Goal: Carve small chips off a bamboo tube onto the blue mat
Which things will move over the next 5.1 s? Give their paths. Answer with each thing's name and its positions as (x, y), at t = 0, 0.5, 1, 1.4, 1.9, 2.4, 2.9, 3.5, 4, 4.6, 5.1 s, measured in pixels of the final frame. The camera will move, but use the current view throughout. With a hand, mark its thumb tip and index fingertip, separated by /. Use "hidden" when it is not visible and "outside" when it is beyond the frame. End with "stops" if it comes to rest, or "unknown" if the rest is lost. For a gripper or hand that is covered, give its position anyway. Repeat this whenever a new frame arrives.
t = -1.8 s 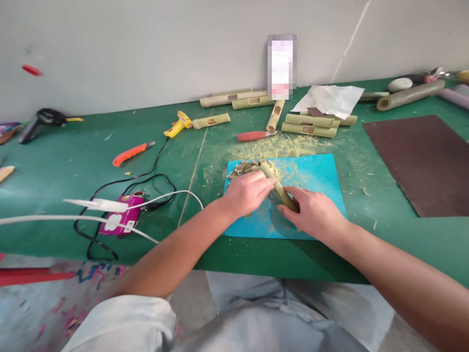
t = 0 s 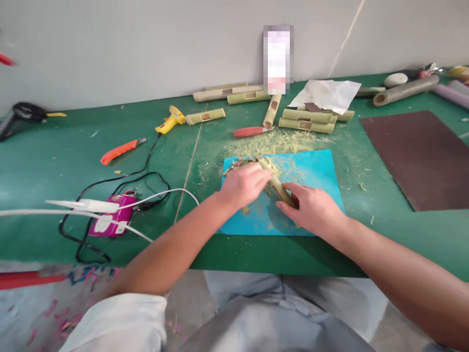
left hand: (271, 177)/(273, 173) (274, 184)/(276, 178) (269, 175)/(271, 171) (269, 175)/(270, 170) (270, 177)/(271, 173) (272, 180)/(273, 175) (272, 183)/(275, 177) (271, 182)/(273, 175) (263, 171)/(266, 166) (266, 171)/(268, 167) (271, 179)/(273, 174)

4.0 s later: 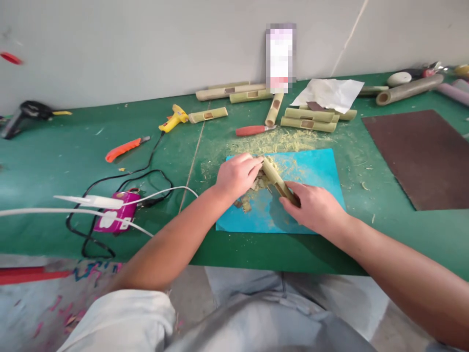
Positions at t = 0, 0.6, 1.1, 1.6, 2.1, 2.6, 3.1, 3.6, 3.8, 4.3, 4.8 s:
left hand: (264, 170)/(266, 165) (266, 170)/(269, 166) (271, 178)/(273, 173) (271, 179)/(273, 173) (269, 177)/(271, 171) (268, 173)/(270, 169) (269, 176)/(272, 171) (272, 180)/(275, 175) (271, 178)/(273, 172) (265, 168)/(267, 163) (267, 173)/(270, 167)

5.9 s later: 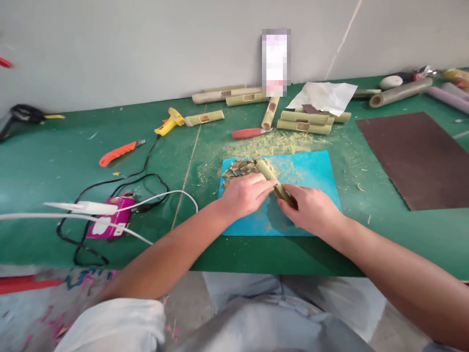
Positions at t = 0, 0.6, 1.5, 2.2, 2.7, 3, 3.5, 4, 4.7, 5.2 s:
left hand: (271, 181)/(273, 175) (269, 181)/(272, 175) (270, 178)/(272, 174) (264, 171)/(266, 166) (266, 174)/(269, 169) (270, 179)/(272, 174) (267, 175)/(269, 169) (265, 173)/(268, 168) (268, 175)/(271, 170) (256, 168)/(260, 163)

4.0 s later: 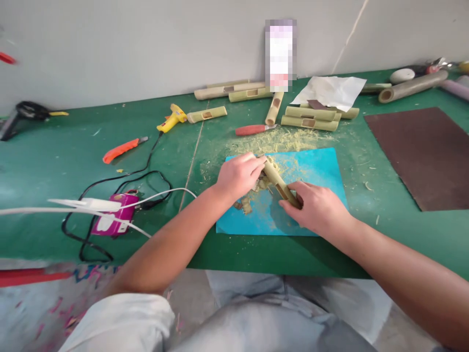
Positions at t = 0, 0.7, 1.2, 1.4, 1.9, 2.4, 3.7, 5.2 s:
left hand: (268, 174)/(270, 168) (271, 176)/(274, 170) (259, 169)/(262, 163) (266, 178)/(269, 172) (265, 176)/(267, 170) (265, 177)/(267, 171) (267, 179)/(269, 174) (269, 182)/(271, 178)

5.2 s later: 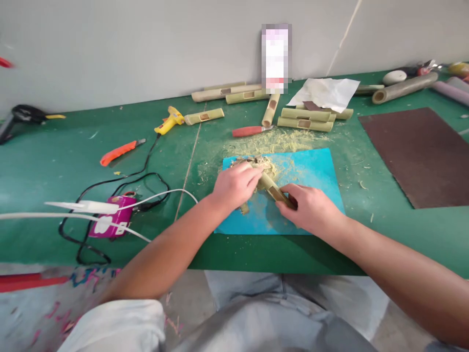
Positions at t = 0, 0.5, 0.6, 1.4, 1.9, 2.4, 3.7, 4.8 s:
left hand: (267, 182)/(269, 178) (263, 180)/(265, 176) (263, 179)/(264, 175) (260, 176)/(263, 171) (260, 171)/(264, 165) (267, 178)/(270, 173) (268, 181)/(270, 176) (263, 174)/(266, 170)

